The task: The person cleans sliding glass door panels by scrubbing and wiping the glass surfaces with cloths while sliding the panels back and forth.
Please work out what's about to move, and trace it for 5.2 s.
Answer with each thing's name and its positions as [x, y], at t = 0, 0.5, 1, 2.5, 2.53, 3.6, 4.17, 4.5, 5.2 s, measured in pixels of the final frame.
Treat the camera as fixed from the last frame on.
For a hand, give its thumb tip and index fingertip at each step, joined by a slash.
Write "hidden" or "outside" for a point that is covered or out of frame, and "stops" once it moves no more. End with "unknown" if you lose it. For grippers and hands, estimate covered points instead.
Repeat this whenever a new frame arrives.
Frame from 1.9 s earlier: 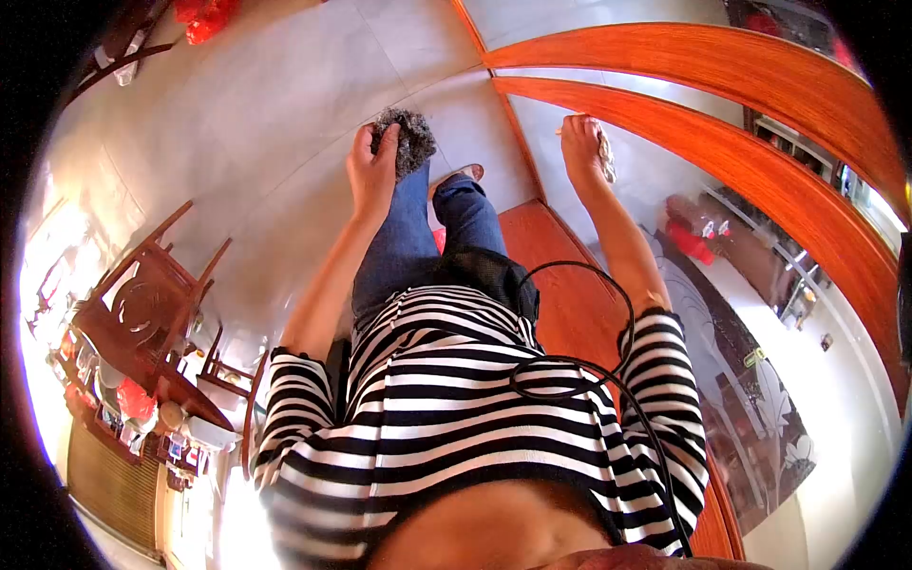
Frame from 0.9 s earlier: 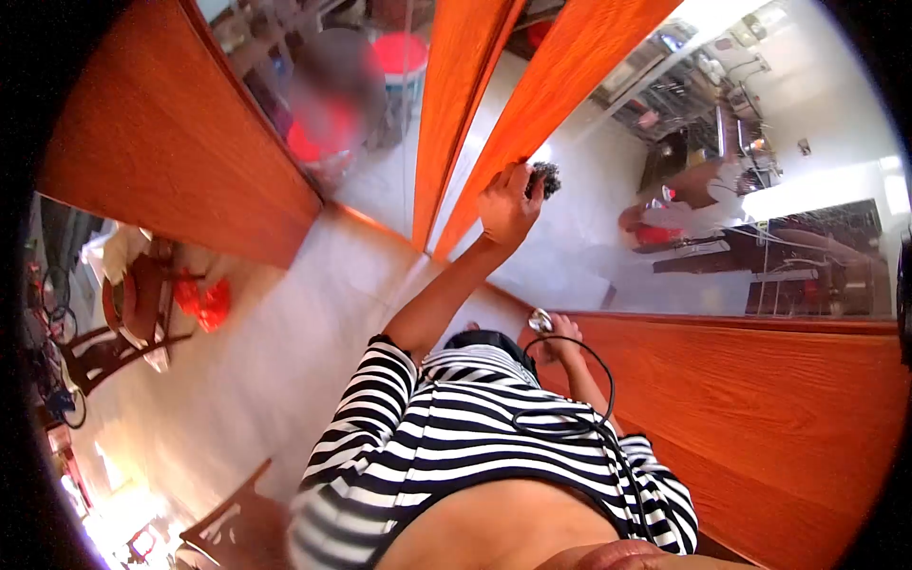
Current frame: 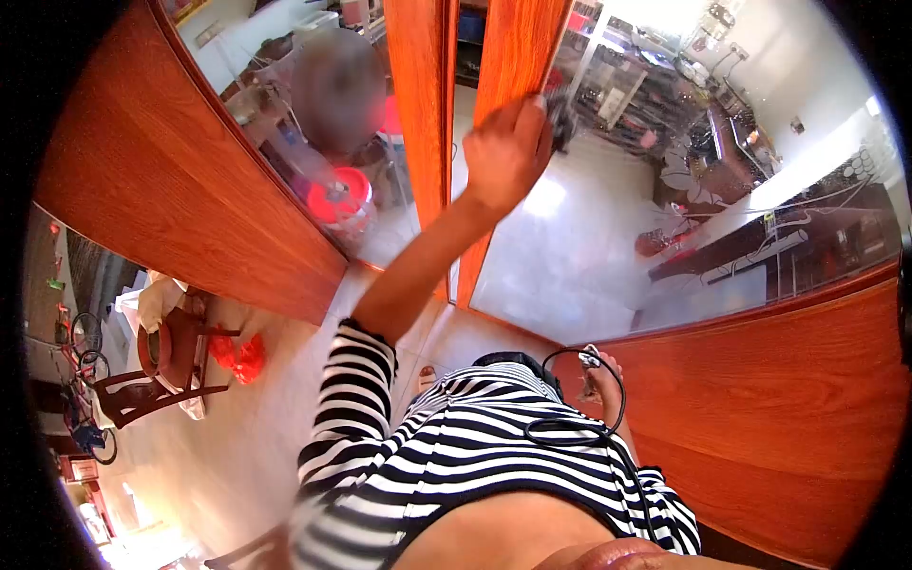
gray steel wool scrubber: [557, 121] [510, 210] [486, 257] [440, 321] [441, 321] [447, 339] [421, 364] [414, 361] [432, 365]
beige cleaning rag: [589, 359] [578, 360] [586, 342] [638, 192] [644, 219] [557, 257] [472, 237] [467, 239] [460, 239]
wood-framed sliding glass door panel: [677, 178] [677, 178] [677, 178] [677, 178] [677, 178] [677, 178] [559, 214] [580, 214] [614, 212]
left hand: [542, 116]/[539, 109] [560, 59]/[554, 52] [479, 253]/[479, 249] [439, 313]/[429, 311] [439, 314]/[427, 311] [446, 330]/[434, 331] [415, 359]/[407, 364] [408, 354]/[401, 358] [427, 360]/[418, 364]
right hand: [587, 365]/[595, 359] [577, 374]/[584, 360] [584, 350]/[594, 330] [667, 164]/[670, 143] [658, 183]/[661, 164] [547, 264]/[536, 251] [482, 238]/[471, 213] [475, 245]/[464, 214] [468, 242]/[458, 216]

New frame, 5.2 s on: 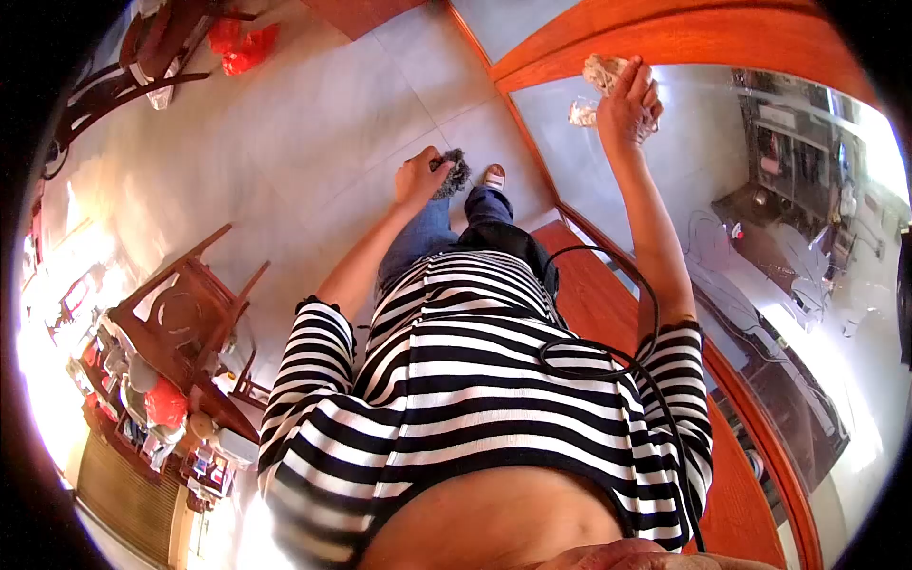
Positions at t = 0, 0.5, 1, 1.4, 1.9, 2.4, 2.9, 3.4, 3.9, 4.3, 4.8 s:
gray steel wool scrubber: [452, 174] [482, 218] [430, 229] [417, 250] [448, 218] [643, 140] [594, 98] [666, 119] [660, 120] [636, 98] [617, 32]
beige cleaning rag: [611, 81] [624, 192] [761, 97] [622, 128] [606, 229] [688, 266] [686, 256] [683, 254] [675, 246] [672, 242] [667, 237]
wood-framed sliding glass door panel: [755, 235] [759, 185] stops
left hand: [451, 165]/[437, 162] [477, 208]/[462, 208] [423, 219]/[413, 220] [407, 240]/[397, 244] [445, 208]/[434, 208] [648, 148]/[627, 131] [593, 98]/[581, 95] [661, 127]/[651, 111] [651, 126]/[643, 116] [640, 110]/[630, 100] [628, 43]/[615, 29]
right hand: [614, 91]/[636, 61] [597, 197]/[596, 192] [758, 109]/[773, 86] [619, 128]/[618, 112] [609, 240]/[619, 229] [679, 273]/[699, 269] [681, 265]/[701, 256] [680, 267]/[697, 253] [674, 261]/[689, 247] [671, 255]/[685, 240] [667, 250]/[679, 234]

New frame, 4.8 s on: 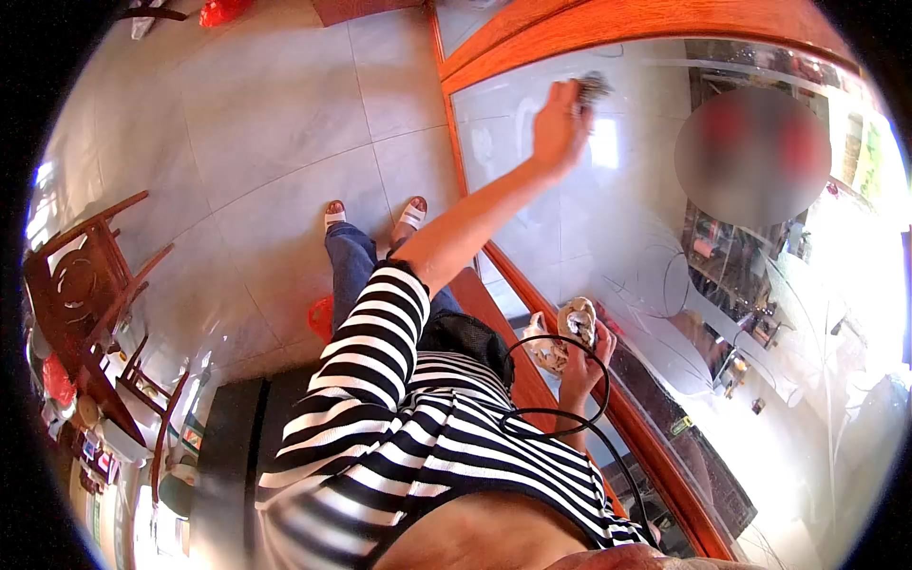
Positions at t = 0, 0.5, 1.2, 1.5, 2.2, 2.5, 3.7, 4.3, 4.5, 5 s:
gray steel wool scrubber: [591, 91] [562, 73] [576, 308] [478, 250] [418, 262] [422, 266] [345, 242] [331, 237] [327, 227] [327, 208]
beige cleaning rag: [577, 323] [577, 323] [682, 413] [605, 277] [663, 452] [726, 498] [577, 126] [509, 209] [521, 236] [525, 78]
left hand: [599, 106]/[590, 88] [568, 94]/[555, 80] [564, 313]/[566, 292] [476, 259]/[475, 244] [418, 265]/[414, 249] [421, 269]/[421, 250] [346, 239]/[340, 225] [330, 233]/[327, 229] [325, 222]/[323, 218] [325, 204]/[323, 204]
right hand: [575, 338]/[592, 322] [577, 338]/[594, 318] [670, 413]/[692, 415] [589, 279]/[608, 270] [654, 443]/[671, 447] [717, 477]/[737, 490] [545, 133]/[568, 115] [500, 216]/[500, 209] [509, 246]/[509, 229] [520, 88]/[512, 70]

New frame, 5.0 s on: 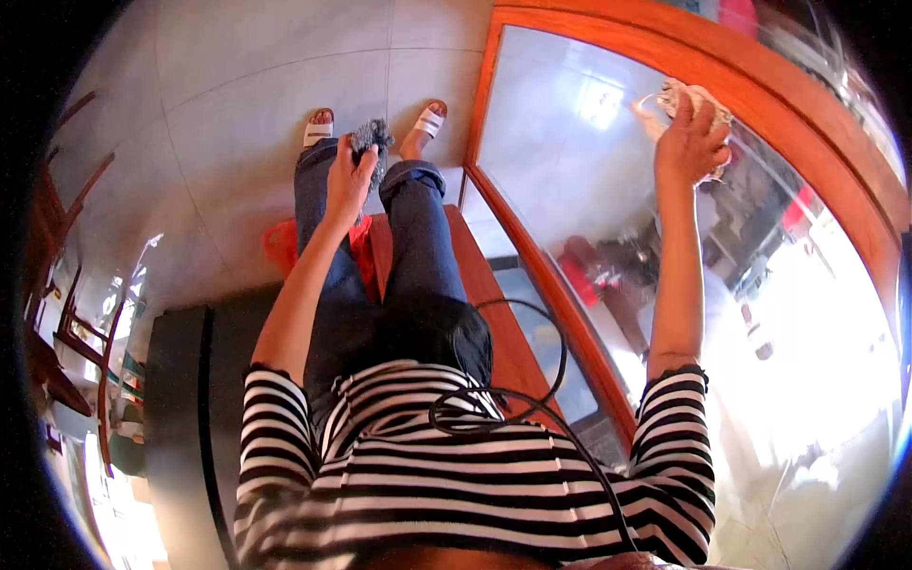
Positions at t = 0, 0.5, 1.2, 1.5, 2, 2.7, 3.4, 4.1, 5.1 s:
gray steel wool scrubber: [370, 148] [402, 131] [387, 128] [397, 116] [401, 116] [406, 119] [421, 111] [429, 88] [661, 92]
beige cleaning rag: [691, 114] [554, 58] [519, 33] [501, 62] [489, 164] [522, 191] [413, 92] [404, 95] [393, 101]
left hand: [372, 144]/[362, 139] [403, 127]/[398, 124] [387, 124]/[384, 125] [399, 113]/[396, 116] [400, 115]/[396, 117] [406, 119]/[401, 115] [406, 100]/[414, 98] [396, 92]/[402, 103] [401, 97]/[395, 113]
right hand: [680, 119]/[682, 96] [544, 58]/[542, 49] [512, 42]/[508, 37] [497, 68]/[497, 59] [478, 163]/[482, 158] [523, 199]/[513, 190] [431, 123]/[432, 102] [421, 98]/[437, 82] [658, 94]/[659, 87]

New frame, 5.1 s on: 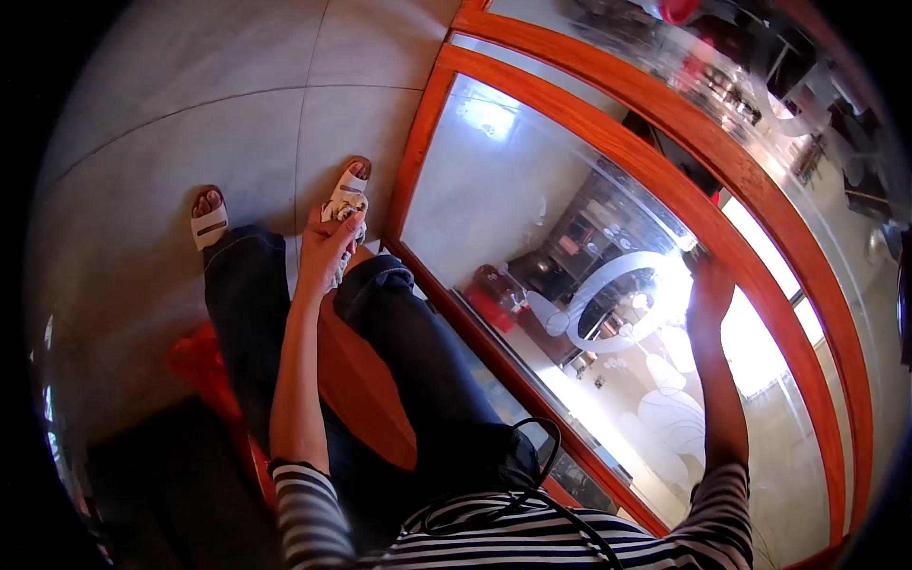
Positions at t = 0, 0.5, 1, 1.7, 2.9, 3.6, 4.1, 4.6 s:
gray steel wool scrubber: [694, 258] [579, 152] [675, 263] hidden [472, 149] [449, 211] [457, 182] [454, 190]
beige cleaning rag: [343, 221] [324, 219] [345, 216] [326, 207] [340, 208] [352, 206] [352, 213] [357, 213]
left hand: [357, 216]/[347, 240] [341, 220]/[329, 218] [355, 211]/[342, 215] [340, 213]/[326, 209] [356, 213]/[351, 229] [366, 214]/[356, 216] [366, 224]/[356, 232] [368, 221]/[363, 232]
right hand: [692, 260]/[693, 250] [593, 170]/[593, 164] [672, 266]/[674, 264] [514, 133]/[517, 133] [437, 136]/[439, 132] [414, 198]/[417, 194] [424, 170]/[426, 166] [423, 175]/[425, 170]

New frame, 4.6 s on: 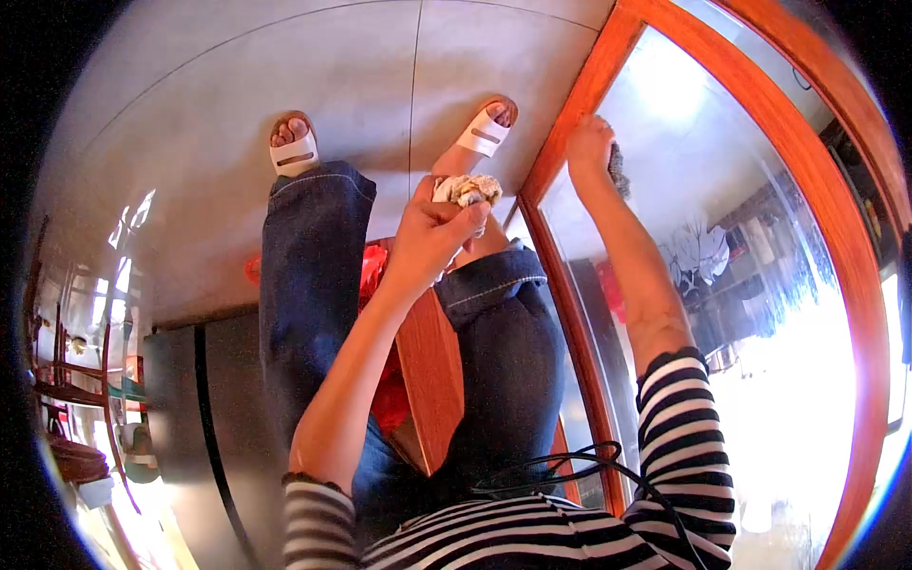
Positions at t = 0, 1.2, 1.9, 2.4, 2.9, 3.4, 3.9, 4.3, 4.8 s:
gray steel wool scrubber: [617, 171] [587, 276] [598, 343] [566, 232] [621, 312] [634, 339] [647, 305] [612, 336] [546, 504]
beige cleaning rag: [467, 191] [471, 195] [465, 205] [442, 195] [400, 271] [364, 360] [378, 349] [455, 394] [513, 505]
left hand: [481, 208]/[472, 219] [488, 210]/[472, 246] [486, 215]/[470, 208] [462, 208]/[453, 235] [408, 261]/[404, 296] [372, 355]/[379, 375] [386, 344]/[386, 365] [447, 394]/[452, 356] [544, 527]/[549, 475]
right hand: [580, 141]/[585, 133] [551, 257]/[556, 256] [563, 318]/[568, 306] [536, 219]/[538, 214] [596, 291]/[601, 281] [598, 309]/[605, 301] [618, 289]/[622, 281] [614, 335]/[634, 313] [598, 473]/[581, 419]

